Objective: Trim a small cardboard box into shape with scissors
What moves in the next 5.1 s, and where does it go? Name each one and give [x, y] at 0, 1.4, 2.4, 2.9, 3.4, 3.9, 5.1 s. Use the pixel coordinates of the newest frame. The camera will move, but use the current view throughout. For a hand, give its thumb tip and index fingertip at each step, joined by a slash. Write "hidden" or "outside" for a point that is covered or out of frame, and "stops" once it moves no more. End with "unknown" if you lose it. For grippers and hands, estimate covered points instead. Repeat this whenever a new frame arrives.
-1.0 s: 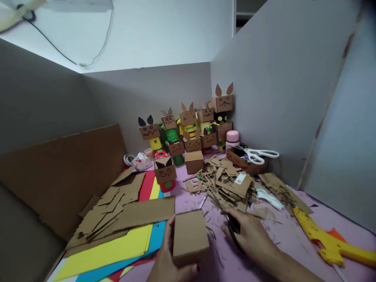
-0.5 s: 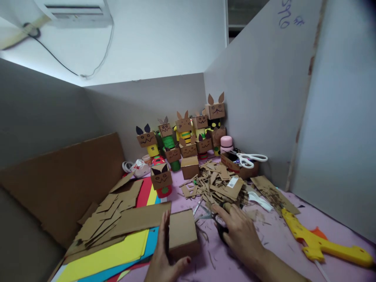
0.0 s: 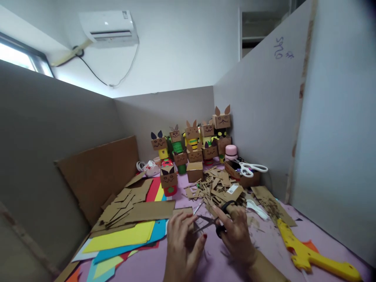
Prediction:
small cardboard box: [184, 223] [184, 223] [191, 231] [191, 233] [191, 235] [198, 248] [183, 240]
black-handled scissors: [215, 222] [219, 231] [215, 222] [214, 220] [211, 221] [213, 221] [213, 212]
left hand: [201, 234]/[198, 220] [161, 216]/[167, 223] [177, 227]/[182, 206] [179, 221]/[194, 215] [179, 221]/[194, 223] unknown
right hand: [225, 221]/[212, 208] [233, 239]/[211, 238] [208, 222]/[204, 216] [207, 225]/[205, 217] [206, 222]/[203, 223] [208, 225]/[206, 219] [207, 210]/[207, 209]

